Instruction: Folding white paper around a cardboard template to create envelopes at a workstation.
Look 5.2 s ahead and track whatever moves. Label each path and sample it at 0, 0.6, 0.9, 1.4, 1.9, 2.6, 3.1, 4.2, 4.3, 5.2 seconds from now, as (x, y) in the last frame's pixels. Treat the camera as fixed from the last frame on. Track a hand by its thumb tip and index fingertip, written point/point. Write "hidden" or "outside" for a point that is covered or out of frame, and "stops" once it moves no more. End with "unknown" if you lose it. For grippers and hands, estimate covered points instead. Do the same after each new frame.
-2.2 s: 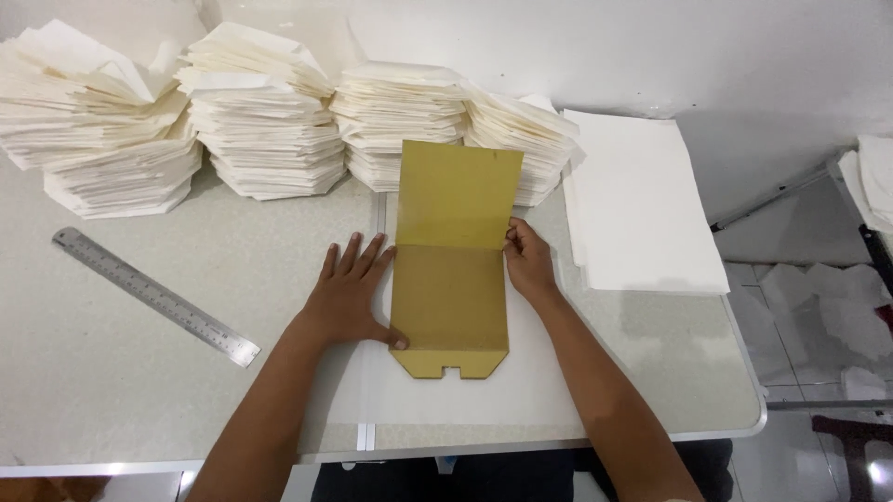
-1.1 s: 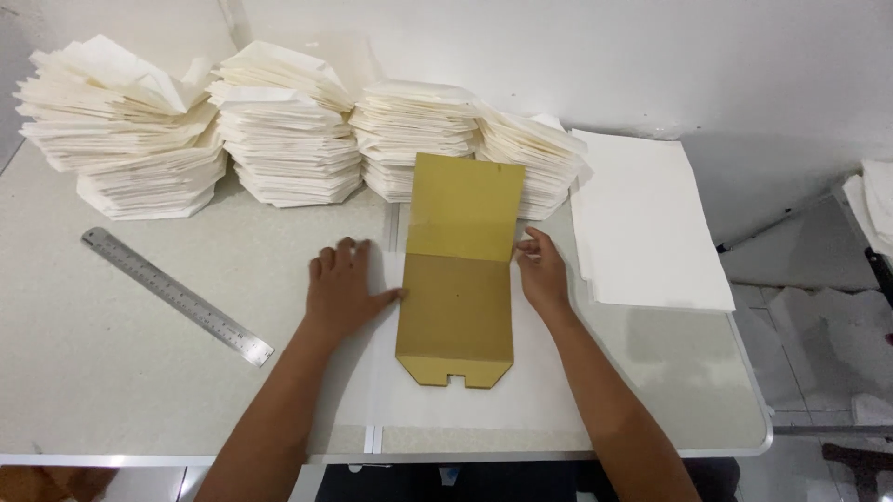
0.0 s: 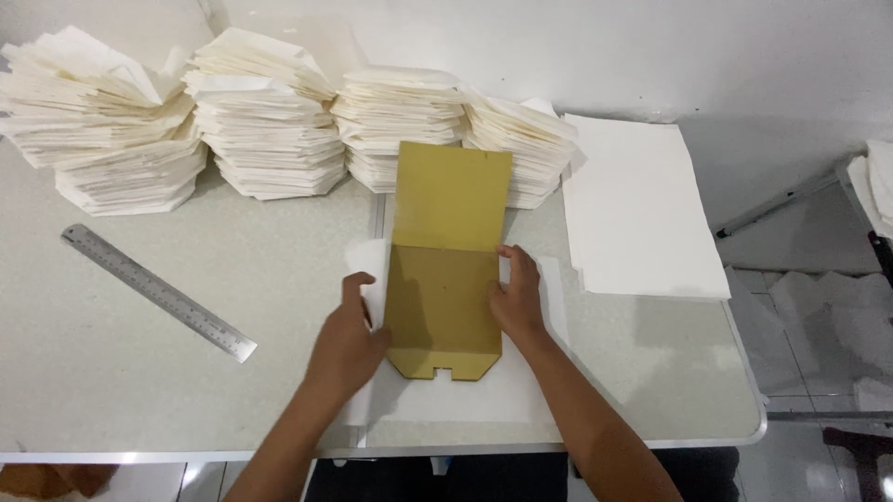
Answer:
left hand: (386, 333)/(371, 286) (448, 352)/(457, 309) (436, 360)/(443, 312) (431, 344)/(439, 320) (346, 309)/(288, 291) (428, 326)/(429, 279) (445, 328)/(445, 288) (447, 347)/(451, 318) (428, 348)/(446, 330) (458, 332)/(442, 289)
right hand: (501, 281)/(498, 249) (496, 286)/(492, 249) (508, 307)/(496, 257) (498, 327)/(493, 280) (501, 328)/(492, 284) (502, 328)/(488, 285) (503, 327)/(486, 285) (505, 325)/(482, 288) stops

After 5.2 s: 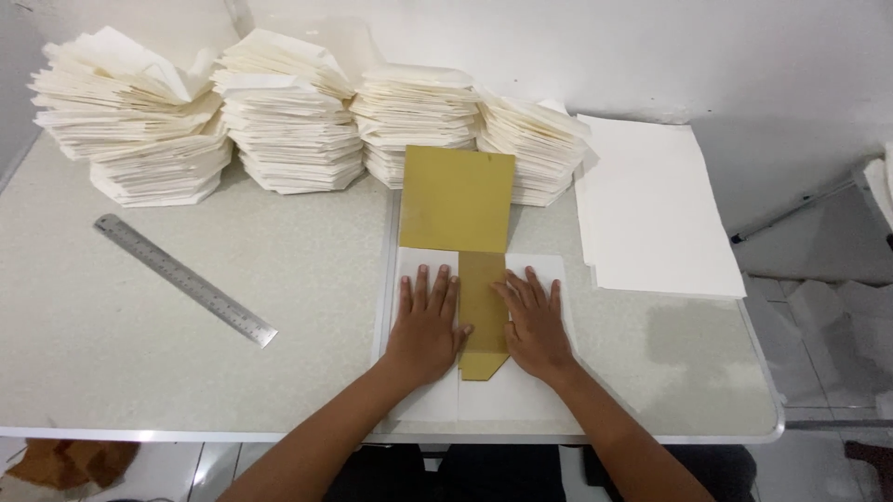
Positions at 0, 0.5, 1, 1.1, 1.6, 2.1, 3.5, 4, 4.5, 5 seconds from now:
thin white paper sheet: (474, 340) (483, 346) (484, 342) (486, 344) (487, 346) (487, 329) (488, 326) (485, 325) stops
left hand: (472, 322)/(456, 281) (480, 324)/(467, 283) (480, 324)/(467, 287) (482, 333)/(465, 295) (474, 408)/(458, 357) (441, 340)/(429, 292) (455, 373)/(449, 279) (458, 298)/(454, 265) stops
right hand: (515, 322)/(492, 283) (462, 300)/(445, 279) (418, 275)/(403, 255) (420, 272)/(404, 253) (422, 271)/(406, 245) (421, 261)/(405, 239) (435, 250)/(424, 231) (516, 234)/(514, 221) (519, 312)/(574, 280) (502, 359)/(533, 309)

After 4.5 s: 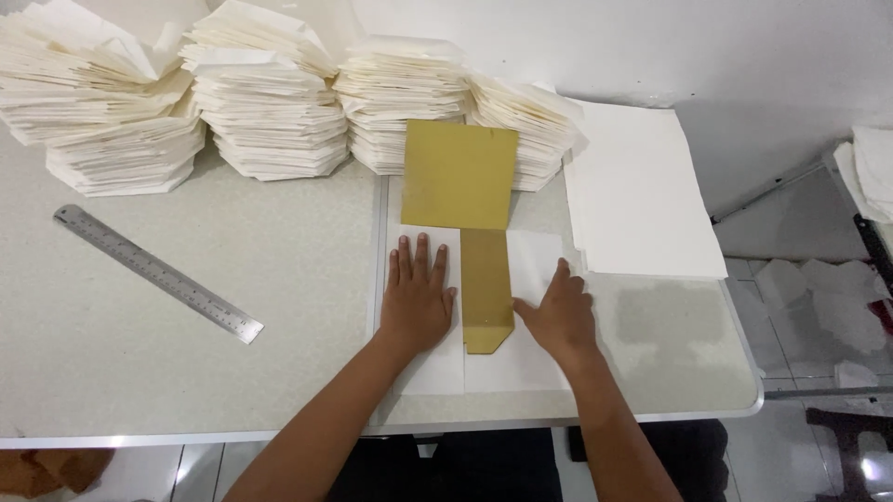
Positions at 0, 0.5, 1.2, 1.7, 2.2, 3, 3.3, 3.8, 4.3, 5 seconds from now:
thin white paper sheet: (479, 314) (475, 313) (475, 313) (484, 309) (456, 307) (457, 308) (456, 309) (454, 307) (458, 308) (479, 312)
right hand: (513, 299)/(566, 266) (500, 347)/(528, 296) (535, 390)/(526, 338) (594, 287)/(580, 268) (453, 306)/(451, 263) (477, 371)/(458, 342) (467, 372)/(453, 347) (478, 374)/(475, 310) (547, 337)/(500, 322) (526, 317)/(516, 283)

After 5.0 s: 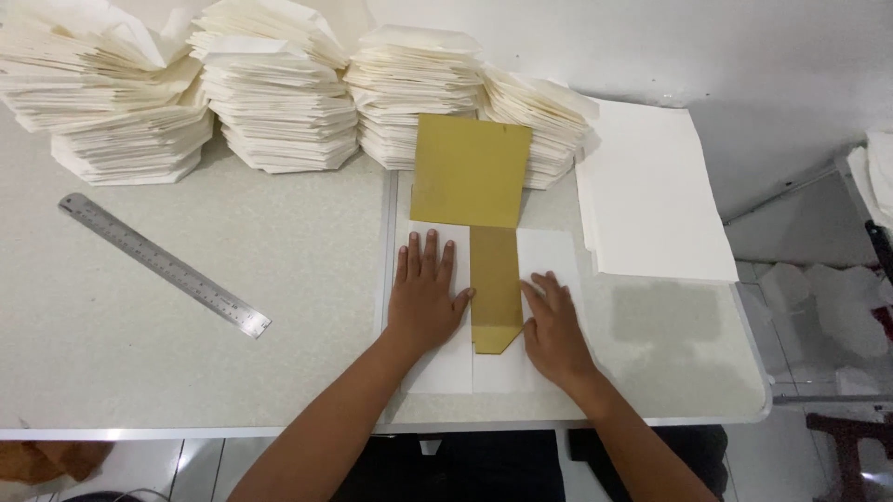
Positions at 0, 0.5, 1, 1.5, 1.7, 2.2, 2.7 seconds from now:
thin white paper sheet: (486, 311) (486, 310) (487, 311) (486, 311) (483, 310) (490, 308) (466, 307)
right hand: (533, 317)/(524, 282) (536, 309)/(520, 271) (532, 312)/(565, 271) (537, 331)/(592, 276) (526, 329)/(566, 283) (564, 290)/(617, 275) (482, 273)/(495, 286)

